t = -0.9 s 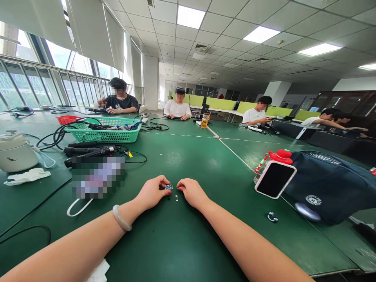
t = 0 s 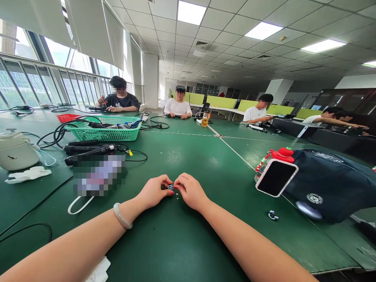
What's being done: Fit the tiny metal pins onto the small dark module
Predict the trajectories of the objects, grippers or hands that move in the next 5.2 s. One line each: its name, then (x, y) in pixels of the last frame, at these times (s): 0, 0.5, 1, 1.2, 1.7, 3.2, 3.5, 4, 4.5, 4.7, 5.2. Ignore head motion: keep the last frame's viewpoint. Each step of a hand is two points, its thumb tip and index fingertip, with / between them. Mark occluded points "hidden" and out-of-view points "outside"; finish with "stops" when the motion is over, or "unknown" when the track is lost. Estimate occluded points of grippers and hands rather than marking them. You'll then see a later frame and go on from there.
tiny metal pin: (177, 198) (177, 198) (177, 198) (177, 198) (177, 198) (180, 191) (178, 191) (177, 187) hidden hidden hidden
left hand: (173, 193)/(172, 187) (175, 195)/(173, 190) (169, 186)/(167, 182) (170, 188)/(168, 183) (174, 188)/(171, 184) (175, 191)/(172, 185) (175, 193)/(172, 187) (175, 195)/(171, 190) (176, 197)/(173, 190) (175, 196)/(173, 190) (175, 193)/(171, 187)
right hand: (177, 185)/(175, 188) (175, 188)/(175, 188) (171, 195)/(170, 198) (176, 187)/(174, 188) (176, 185)/(173, 185) (182, 189)/(181, 192) (181, 190)/(180, 193) (183, 184)/(181, 188) (178, 188)/(176, 191) (178, 187)/(175, 189) (204, 193)/(199, 189)

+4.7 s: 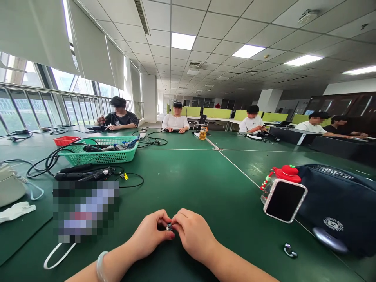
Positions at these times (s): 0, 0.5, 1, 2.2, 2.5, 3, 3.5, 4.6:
left hand: (174, 237)/(170, 228) (173, 233)/(169, 225) (173, 233)/(170, 224) (172, 225)/(171, 219) (172, 224)/(171, 219) (170, 223)/(168, 215) (170, 222)/(167, 215) (136, 208)/(139, 206)
right hand: (177, 224)/(173, 227) (207, 231)/(201, 225) (297, 276)/(297, 279) (173, 224)/(171, 225) (170, 230)/(169, 226) (170, 245)/(166, 243) (198, 238)/(198, 228) (172, 259)/(171, 254)

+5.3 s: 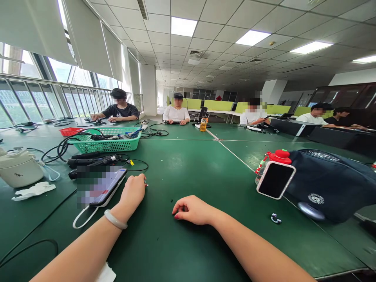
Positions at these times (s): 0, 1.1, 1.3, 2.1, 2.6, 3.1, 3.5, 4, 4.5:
small dark module: hidden (168, 190) (165, 187) (168, 190) (170, 192) (172, 194) (175, 194) (174, 194) (170, 193)
left hand: (144, 183)/(144, 180) (174, 188)/(171, 192) (170, 184)/(168, 188) (171, 191)/(173, 190) (171, 191)/(176, 189) (175, 199)/(179, 191) (176, 200)/(180, 190) (174, 200)/(179, 188) (172, 196)/(177, 192)
right hand: (176, 218)/(175, 216) (183, 236)/(168, 235) (178, 208)/(170, 205) (175, 220)/(166, 206) (181, 203)/(174, 208) (182, 195)/(176, 197) (179, 193)/(179, 191) (181, 197)/(176, 191) (177, 197)/(168, 182)

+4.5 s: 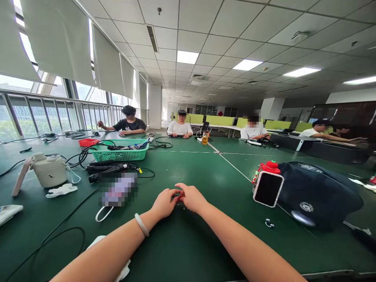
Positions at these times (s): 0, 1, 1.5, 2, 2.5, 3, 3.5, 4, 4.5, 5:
right hand: (181, 198)/(174, 185) (181, 200)/(180, 200) (182, 197)/(180, 199) (183, 197)/(180, 197) (183, 197)/(181, 197) (182, 203)/(180, 199) (180, 206)/(177, 205) (181, 204)/(179, 206) (184, 203)/(182, 205) (191, 201)/(188, 202)

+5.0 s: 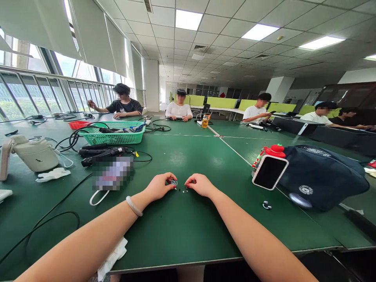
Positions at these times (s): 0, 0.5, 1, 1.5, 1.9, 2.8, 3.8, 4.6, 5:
right hand: (188, 185)/(185, 185) (188, 187)/(187, 188) (186, 183)/(185, 186) (178, 183)/(177, 185) (178, 182)/(182, 185) (184, 182)/(181, 185) (183, 184)/(182, 185) (180, 180)/(179, 182) (181, 178)/(178, 178)

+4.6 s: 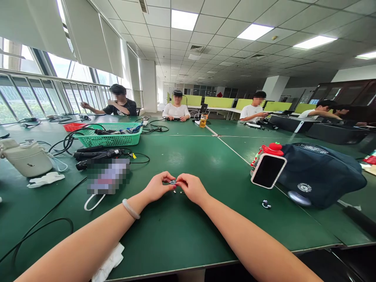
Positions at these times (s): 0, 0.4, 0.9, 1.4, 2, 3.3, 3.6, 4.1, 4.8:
left hand: (177, 186)/(174, 182) (176, 182)/(172, 180) (175, 184)/(173, 180) (176, 190)/(174, 185) (177, 189)/(175, 183) (177, 190)/(175, 185) (176, 188)/(175, 183) (173, 182)/(175, 179) (137, 176)/(140, 177)
right hand: (178, 182)/(177, 184) (179, 180)/(176, 180) (176, 191)/(178, 193) (180, 182)/(179, 185) (183, 192)/(184, 192) (179, 183)/(177, 185) (178, 184)/(178, 182) (172, 186)/(176, 185) (183, 180)/(182, 183)

